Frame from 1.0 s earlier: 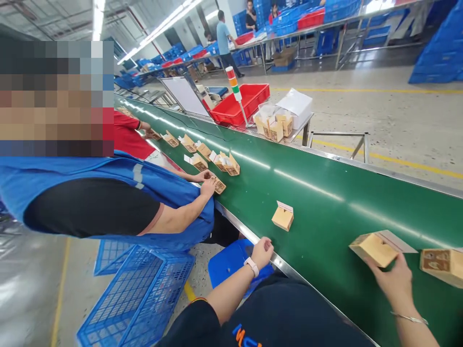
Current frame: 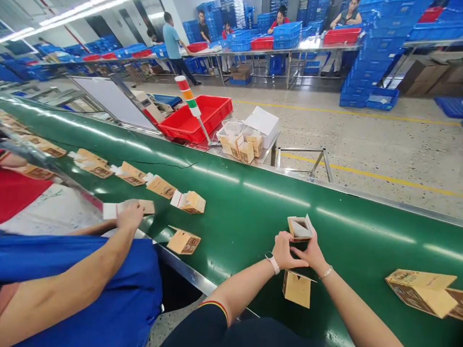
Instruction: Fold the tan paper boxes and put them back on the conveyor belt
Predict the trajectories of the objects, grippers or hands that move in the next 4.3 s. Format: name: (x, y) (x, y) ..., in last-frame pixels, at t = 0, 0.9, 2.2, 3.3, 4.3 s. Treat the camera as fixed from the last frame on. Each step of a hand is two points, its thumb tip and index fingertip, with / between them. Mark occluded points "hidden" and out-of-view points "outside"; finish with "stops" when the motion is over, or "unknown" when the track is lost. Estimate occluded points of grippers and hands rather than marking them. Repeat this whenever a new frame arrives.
tan paper box: (300, 229) (321, 235) (231, 205) (296, 239) (374, 238)
left hand: (305, 261)/(290, 237) (311, 243)/(318, 241) (241, 210)/(224, 199) (301, 243)/(291, 230) (241, 232)/(234, 229)
right hand: (292, 245)/(304, 224) (317, 244)/(312, 241) (293, 252)/(293, 240) (295, 240)/(302, 240) (335, 247)/(373, 241)

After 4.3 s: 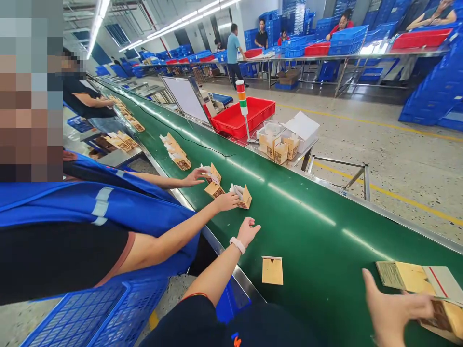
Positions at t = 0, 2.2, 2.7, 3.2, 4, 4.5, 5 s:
tan paper box: hidden (222, 249) (222, 249) (234, 251) (278, 245) (333, 260) (359, 267)
tan paper box: hidden (219, 223) (219, 223) (219, 223) (257, 227) (289, 236) (335, 245)
left hand: (261, 226)/(255, 222) (249, 267)/(238, 240) (274, 301)/(273, 281) (253, 259)/(244, 236) (271, 248)/(260, 236) (288, 239)/(285, 236) (323, 261)/(318, 253)

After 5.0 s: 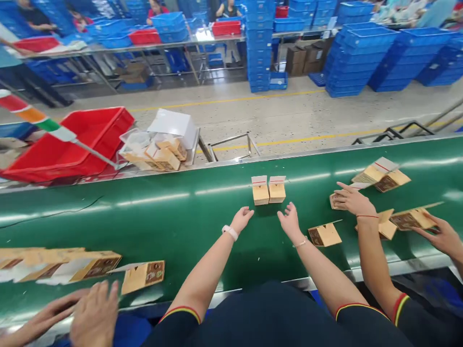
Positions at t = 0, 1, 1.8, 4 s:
tan paper box: (277, 190) (277, 190) (277, 190) outside
tan paper box: (260, 191) (260, 191) (270, 199) outside
tan paper box: (325, 234) (341, 233) (314, 186) outside
tan paper box: hidden (375, 232) (367, 224) outside
left hand: (253, 211)/(249, 208) (279, 199)/(264, 173) (290, 211)/(273, 189) outside

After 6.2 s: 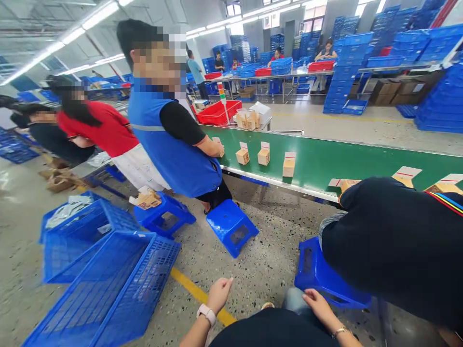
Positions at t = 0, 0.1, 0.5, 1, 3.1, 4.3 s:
tan paper box: (242, 155) (242, 155) (242, 155) hidden outside hidden
tan paper box: (264, 155) (264, 155) (264, 155) (264, 155) outside hidden
tan paper box: (289, 166) (289, 166) (289, 166) (297, 160) outside hidden
left hand: (236, 280)/(231, 291) (237, 262)/(236, 266) (253, 202)/(252, 203) unknown

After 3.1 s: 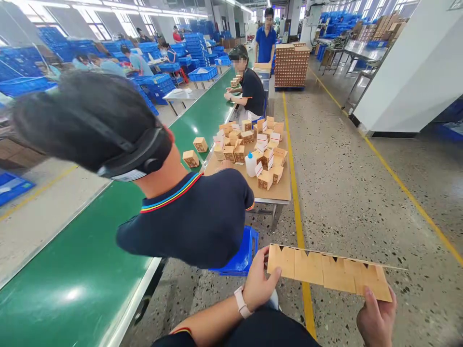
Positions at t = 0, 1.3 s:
tan paper box: (282, 261) (290, 169)
tan paper box: (310, 267) (292, 157)
tan paper box: (339, 274) (295, 144)
left hand: (278, 269)/(272, 248) (292, 171)/(287, 180)
right hand: (361, 284)/(371, 280) (291, 150)/(288, 150)

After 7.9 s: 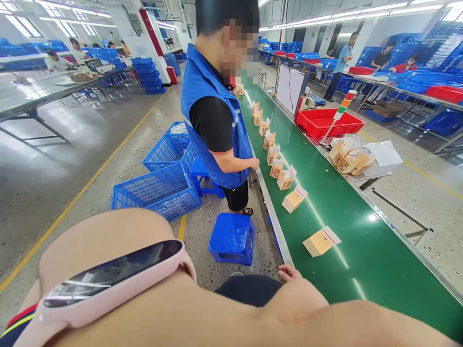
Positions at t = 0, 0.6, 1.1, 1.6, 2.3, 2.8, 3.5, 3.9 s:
tan paper box: (294, 200) (294, 200) (294, 200) (323, 216) (347, 252) stops
tan paper box: (286, 178) (286, 178) (286, 178) (291, 203) (296, 222) (297, 235) (323, 254) (327, 261)
tan paper box: (277, 168) (277, 168) (277, 168) (277, 168) (277, 168) (277, 168) (307, 201) (312, 205)

